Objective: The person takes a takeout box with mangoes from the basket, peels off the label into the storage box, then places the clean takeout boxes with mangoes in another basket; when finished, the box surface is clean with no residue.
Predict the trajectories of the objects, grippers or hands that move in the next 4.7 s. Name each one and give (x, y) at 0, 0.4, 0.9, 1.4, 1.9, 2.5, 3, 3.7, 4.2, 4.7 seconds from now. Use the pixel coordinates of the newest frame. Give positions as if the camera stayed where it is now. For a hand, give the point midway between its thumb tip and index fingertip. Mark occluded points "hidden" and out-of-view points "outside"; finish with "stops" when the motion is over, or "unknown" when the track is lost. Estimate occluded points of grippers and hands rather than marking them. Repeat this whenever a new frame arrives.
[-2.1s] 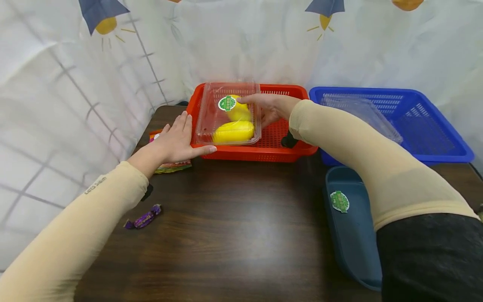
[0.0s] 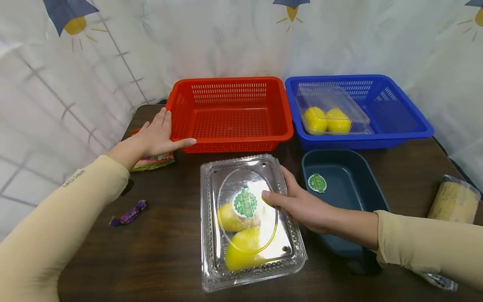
clear takeout box with two mangoes: (249, 220) (250, 206) (249, 204) (249, 204) (248, 205) (248, 205) (248, 204) (251, 206) (251, 211) (248, 211)
round green and white label: (245, 204) (249, 193) (248, 191) (247, 191) (247, 191) (247, 191) (247, 191) (248, 191) (245, 198) (241, 199)
right hand: (264, 177) (265, 175) (266, 174) (269, 176) (269, 177) (267, 177) (273, 172) (264, 184) (251, 177) (254, 190)

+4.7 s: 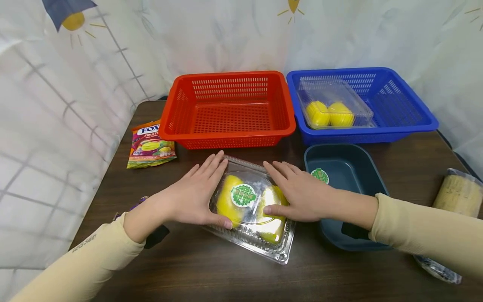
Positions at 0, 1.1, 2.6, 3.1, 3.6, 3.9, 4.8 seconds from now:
round green and white label: (243, 195) (244, 195) (243, 192) (244, 192) (245, 192) (246, 192) (254, 184)
right hand: (256, 186) (257, 194) (228, 197) (228, 200) (227, 197) (228, 194) (244, 175)

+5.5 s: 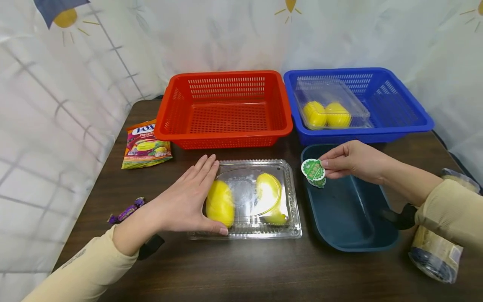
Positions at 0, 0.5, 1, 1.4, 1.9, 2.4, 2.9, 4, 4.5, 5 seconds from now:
round green and white label: (313, 169) (324, 196) (324, 202) stops
right hand: (314, 164) (324, 191) (323, 197) (319, 197) (320, 194) (321, 192) (310, 171) (259, 170) (258, 170) (249, 168)

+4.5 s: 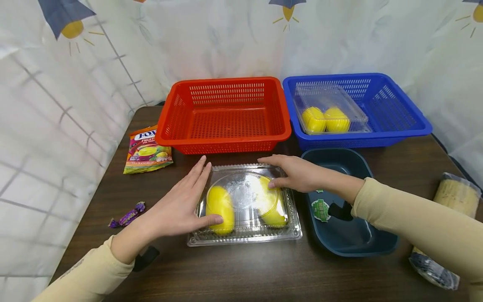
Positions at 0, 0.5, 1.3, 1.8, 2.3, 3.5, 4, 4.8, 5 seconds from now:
right hand: (257, 174) (248, 172) (241, 175) (254, 175) (257, 184) (260, 185) (265, 183) (268, 180) (269, 177)

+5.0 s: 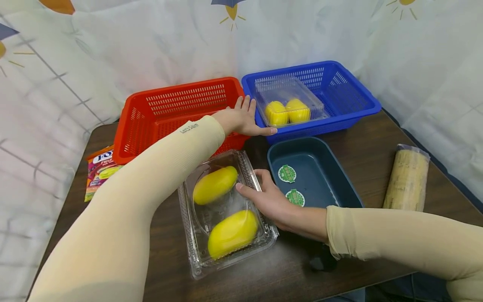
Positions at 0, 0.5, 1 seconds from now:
clear takeout box with two mangoes: (225, 212) (232, 221) (269, 214)
right hand: (238, 178) (244, 180) (281, 166)

